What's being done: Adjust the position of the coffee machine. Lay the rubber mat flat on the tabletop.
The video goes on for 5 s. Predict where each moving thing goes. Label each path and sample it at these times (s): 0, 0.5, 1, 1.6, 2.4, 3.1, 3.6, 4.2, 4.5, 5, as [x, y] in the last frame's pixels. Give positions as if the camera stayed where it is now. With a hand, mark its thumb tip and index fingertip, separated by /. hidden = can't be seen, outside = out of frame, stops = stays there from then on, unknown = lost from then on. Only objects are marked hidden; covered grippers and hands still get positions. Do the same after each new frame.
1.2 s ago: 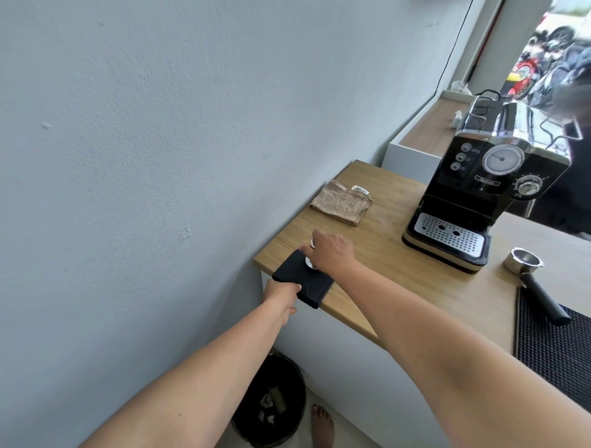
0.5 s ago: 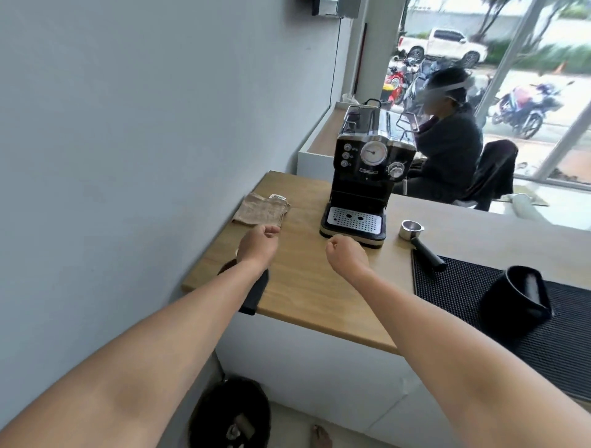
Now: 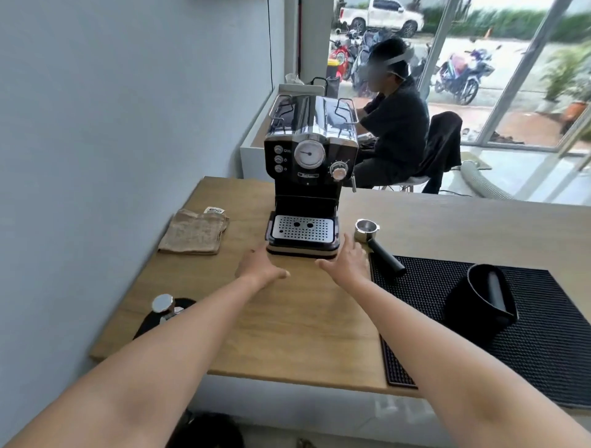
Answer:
black and chrome espresso machine: [308, 174] [309, 166] [308, 160] stops
steel portafilter with black handle: [376, 244] [376, 244] [376, 244] [376, 244] [372, 239] [331, 211] [298, 204] stops
left hand: [292, 276]/[268, 246] [294, 250]/[275, 238] [291, 234]/[278, 221] [290, 220]/[282, 213] [290, 221]/[280, 215] [290, 222]/[281, 218] [290, 223]/[281, 219] [289, 223]/[281, 218] [286, 214]/[279, 203] [351, 235]/[353, 229]
right hand: [317, 260]/[348, 236] [318, 247]/[340, 225] [320, 240]/[332, 222] [321, 228]/[329, 213] [369, 245]/[384, 238] [337, 217]/[340, 214] [308, 207]/[309, 203] [312, 209]/[317, 197] [333, 206]/[335, 201] [419, 227]/[419, 220]

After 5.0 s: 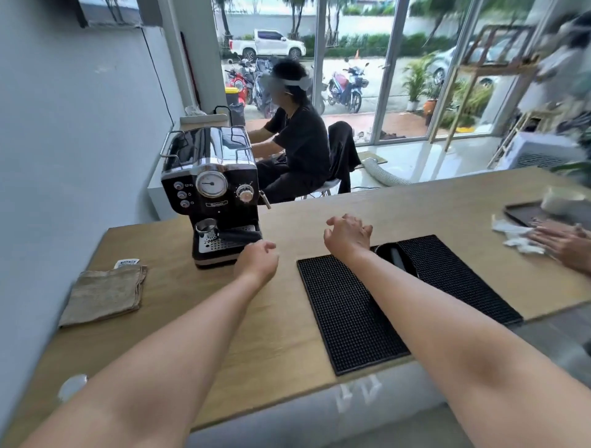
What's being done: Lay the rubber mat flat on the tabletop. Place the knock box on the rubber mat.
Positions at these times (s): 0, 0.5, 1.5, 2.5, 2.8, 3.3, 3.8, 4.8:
large black textured rubber mat: [392, 296] [392, 296] [393, 302] [287, 328] [263, 335] [257, 334] stops
black knock box: [395, 260] [395, 260] [389, 275] [275, 303] [250, 308] [240, 309] stops
left hand: [273, 251]/[274, 245] [340, 284]/[328, 272] [327, 295]/[324, 304] [197, 330]/[196, 339] [171, 348]/[165, 357] [162, 354]/[151, 361] [160, 354]/[153, 350] [218, 327]/[205, 320]
right hand: [330, 229]/[329, 222] [446, 259]/[445, 255] [483, 277]/[482, 276] [379, 294]/[375, 289] [357, 299]/[356, 296] [348, 306]/[347, 303] [352, 313]/[348, 305] [272, 277]/[271, 272]

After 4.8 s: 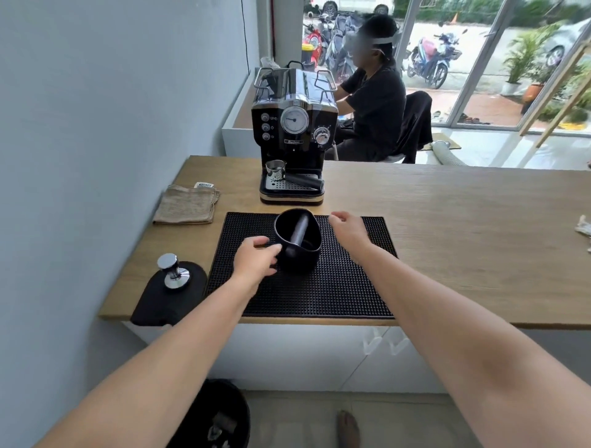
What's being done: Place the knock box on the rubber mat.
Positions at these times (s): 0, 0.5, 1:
black knock box: [297, 240] [301, 234] [364, 212]
left hand: [279, 246]/[267, 240] [288, 242]/[278, 238] [341, 210]/[339, 206]
right hand: [332, 217]/[330, 214] [316, 206]/[310, 205] [390, 199]/[389, 198]

